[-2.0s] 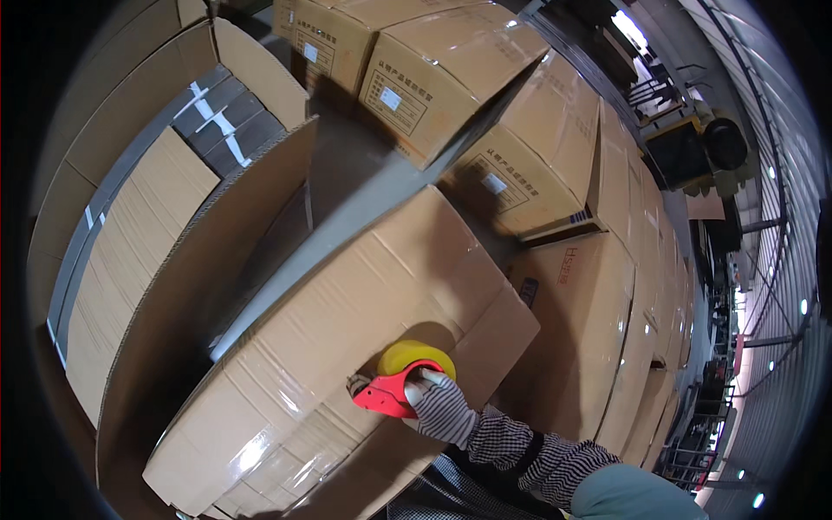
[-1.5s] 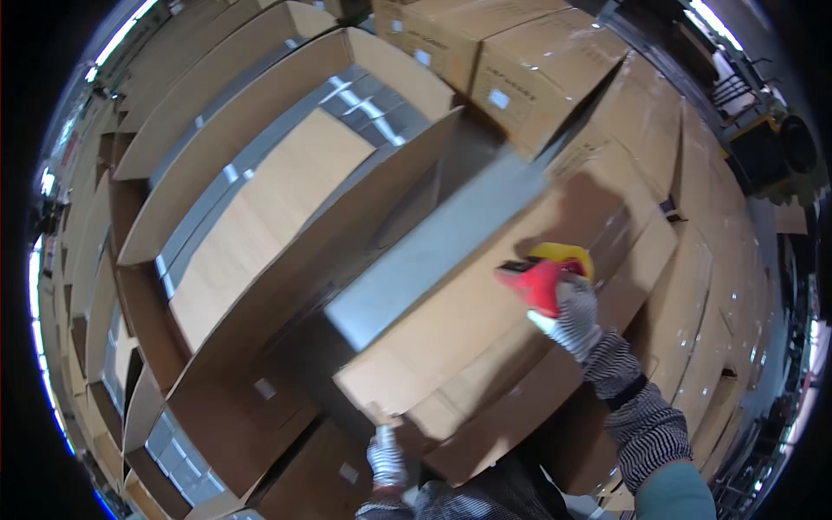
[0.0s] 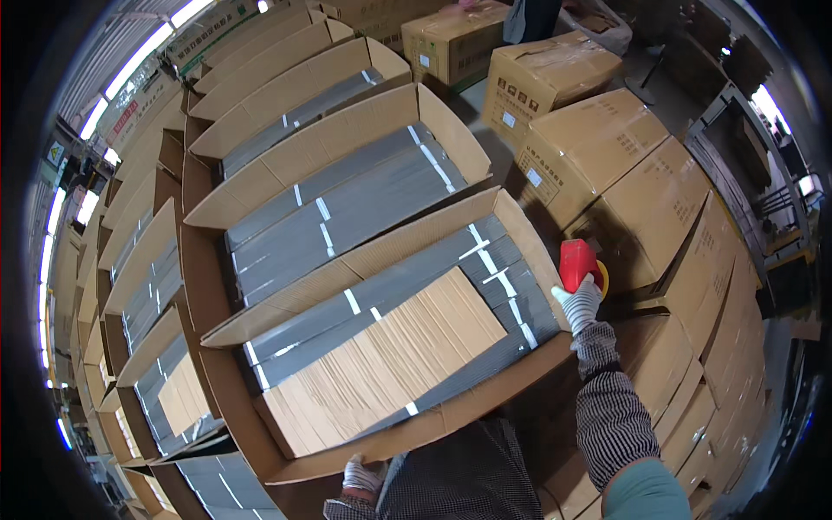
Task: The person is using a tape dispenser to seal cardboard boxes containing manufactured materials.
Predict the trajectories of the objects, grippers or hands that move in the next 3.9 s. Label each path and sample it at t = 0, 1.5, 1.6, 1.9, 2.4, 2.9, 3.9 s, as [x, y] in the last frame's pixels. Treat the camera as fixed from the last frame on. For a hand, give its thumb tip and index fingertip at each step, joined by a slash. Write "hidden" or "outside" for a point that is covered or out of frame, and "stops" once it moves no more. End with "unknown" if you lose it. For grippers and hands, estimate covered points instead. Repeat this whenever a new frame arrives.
red tape dispenser with yellow tape roll: [581, 268] [553, 308] [554, 309] [576, 299] [566, 305] [576, 299] [558, 241]
long cardboard box of gray sheets with liner: [383, 344] [428, 384] [428, 384] [428, 384] [428, 384] [444, 384] [432, 359]
creased cardboard liner sheet: [387, 364] [434, 363] [427, 369] [406, 379] [409, 355] stops
left hand: [355, 450]/[368, 445] [458, 364]/[426, 349] [462, 367]/[434, 349] [467, 360]/[443, 339] [269, 423]/[266, 416] [359, 408]/[312, 395] [302, 374]/[282, 366]
right hand: [560, 292]/[586, 279] [555, 334]/[559, 308] [557, 334]/[560, 309] [584, 289]/[585, 288] [563, 318]/[561, 304] [567, 305]/[579, 295] [547, 274]/[549, 247]

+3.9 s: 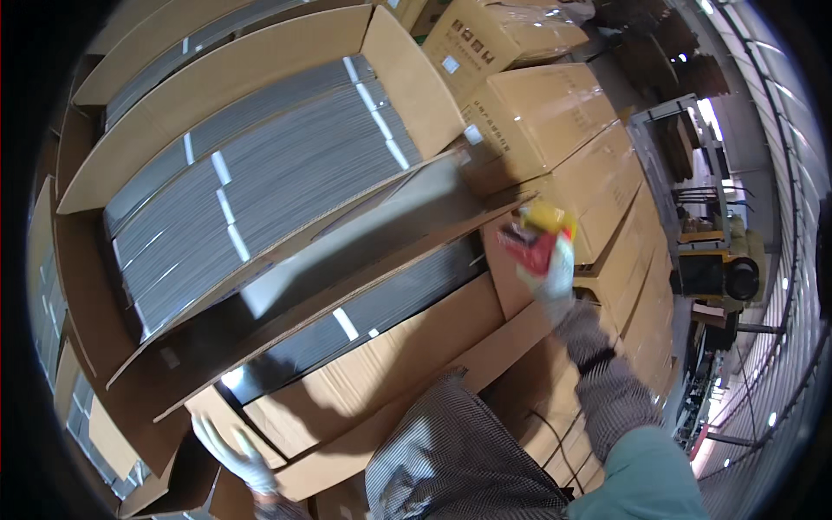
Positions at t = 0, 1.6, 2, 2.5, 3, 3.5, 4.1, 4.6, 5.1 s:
red tape dispenser with yellow tape roll: [536, 237] [378, 353] [393, 326] [400, 332] [442, 413] [443, 446] [361, 452] [275, 425] [302, 400]
long cardboard box of gray sheets with liner: [370, 357] [355, 323] [355, 323] [370, 340] [372, 363] [354, 353] stops
left hand: [238, 424]/[210, 418] [347, 329]/[367, 325] [347, 255]/[349, 255] [371, 344]/[348, 325] [385, 377]/[362, 356] [378, 417]/[367, 405] [318, 472]/[329, 448] [195, 444]/[199, 438] [205, 419]/[201, 410]
right hand: [517, 272]/[527, 244] [388, 384]/[375, 347] [394, 355]/[395, 335] [401, 338]/[399, 335] [451, 423]/[448, 412] [450, 437]/[446, 437] [395, 471]/[365, 446] [287, 437]/[291, 420] [288, 420]/[302, 392]

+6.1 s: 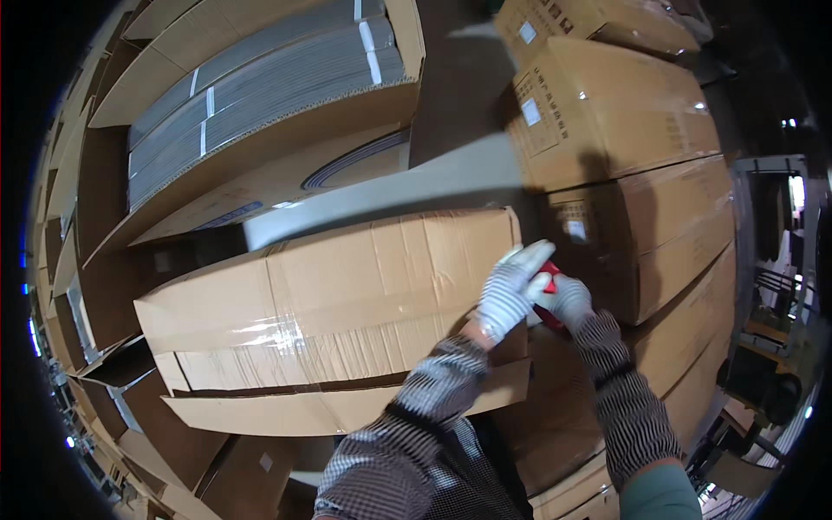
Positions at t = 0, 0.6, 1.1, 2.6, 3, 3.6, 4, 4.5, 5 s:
red tape dispenser with yellow tape roll: [549, 292] [281, 414] [228, 394] [258, 406] [217, 387] [542, 347] [555, 327] [307, 396] [221, 373]
left hand: [543, 275]/[540, 247] [247, 392]/[257, 386] [194, 367]/[199, 371] [242, 386]/[250, 379] [182, 371]/[185, 373] [491, 354]/[494, 322] [528, 340]/[530, 317] [281, 388]/[290, 368] [193, 349]/[198, 347]
right hand: [543, 293]/[554, 282] [295, 448]/[303, 414] [217, 407]/[241, 388] [267, 431]/[271, 399] [209, 400]/[231, 379] [544, 372]/[560, 343] [546, 334]/[560, 331] [317, 426]/[321, 392] [216, 387]/[235, 361]

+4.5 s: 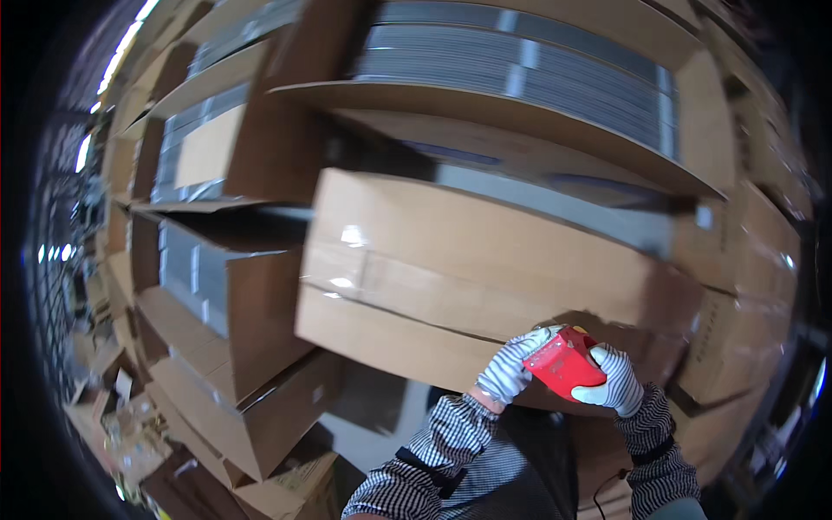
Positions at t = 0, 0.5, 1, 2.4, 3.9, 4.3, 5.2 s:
red tape dispenser with yellow tape roll: [566, 364] [429, 309] [566, 341] [392, 413] [674, 399] [681, 378] [503, 150]
left hand: [541, 350]/[551, 334] [319, 258]/[330, 259] [514, 299]/[503, 268] [286, 358]/[291, 358] [658, 372]/[657, 375] [661, 333]/[669, 335] [344, 116]/[350, 122]
right hand: [570, 393]/[581, 364] [422, 323]/[456, 304] [568, 364]/[574, 343] [385, 443]/[390, 425] [678, 402]/[671, 396] [672, 417]/[692, 377] [505, 122]/[501, 143]

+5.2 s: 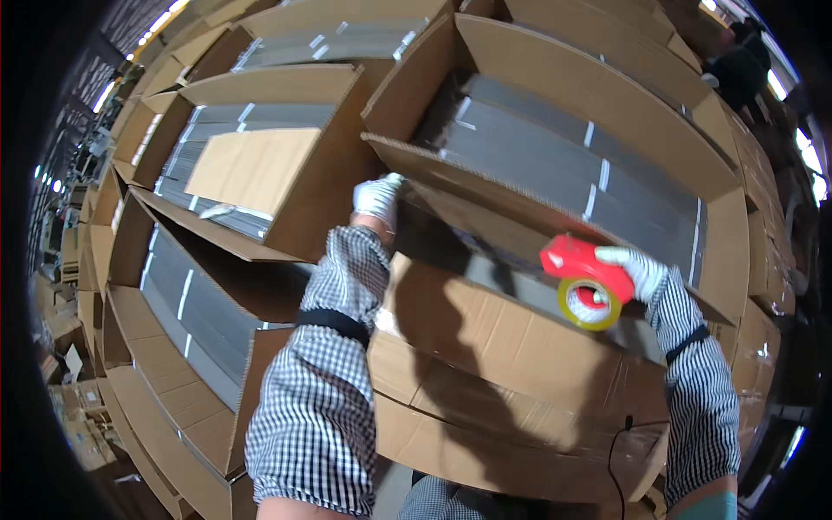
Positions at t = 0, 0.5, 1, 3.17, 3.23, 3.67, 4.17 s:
red tape dispenser with yellow tape roll: [588, 278] [556, 289] [727, 391] [484, 388] [509, 444] [606, 464] [736, 260]
long cardboard box of gray sheets with liner: [514, 383] [514, 383] [514, 383] [550, 438] [568, 505] [585, 451] [585, 451]
left hand: [414, 184]/[416, 192] [382, 240]/[379, 231] [699, 386]/[696, 375] [364, 411]/[377, 405] [368, 392]/[380, 390] [527, 352]/[510, 359] [475, 169]/[485, 192]
right hand: [599, 255]/[584, 270] [571, 292]/[565, 270] [722, 390]/[722, 386] [481, 390]/[487, 381] [494, 410]/[499, 409] [610, 461]/[603, 458] [740, 267]/[736, 270]

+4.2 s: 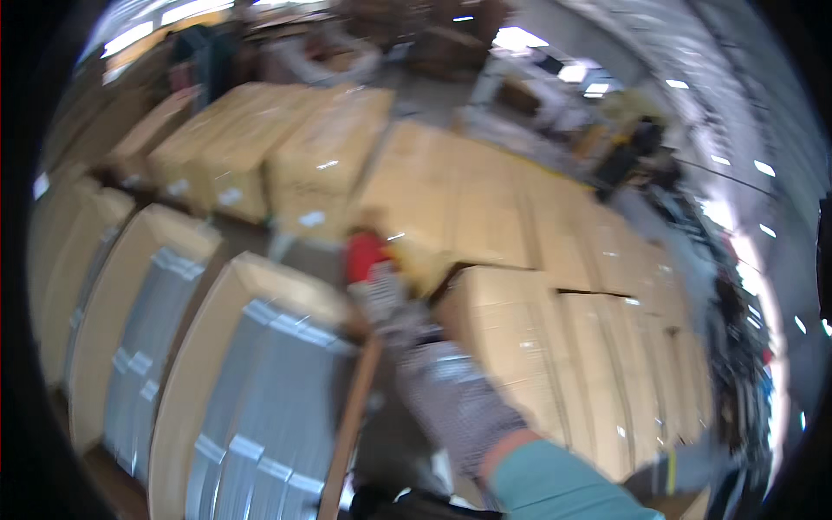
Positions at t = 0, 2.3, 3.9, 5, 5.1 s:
red tape dispenser with yellow tape roll: [368, 257] [357, 305] [362, 412] [337, 390] [329, 374]
long printed cardboard box of gray sheets: [260, 416] [317, 424] [339, 396] stops
left hand: outside [272, 471]/[253, 460] [318, 422]/[315, 417] [304, 368]/[308, 367] [299, 357]/[301, 359]
right hand: [377, 260]/[378, 253] [371, 319]/[357, 297] [360, 411]/[353, 412] [351, 408]/[346, 389] [333, 385]/[337, 376]

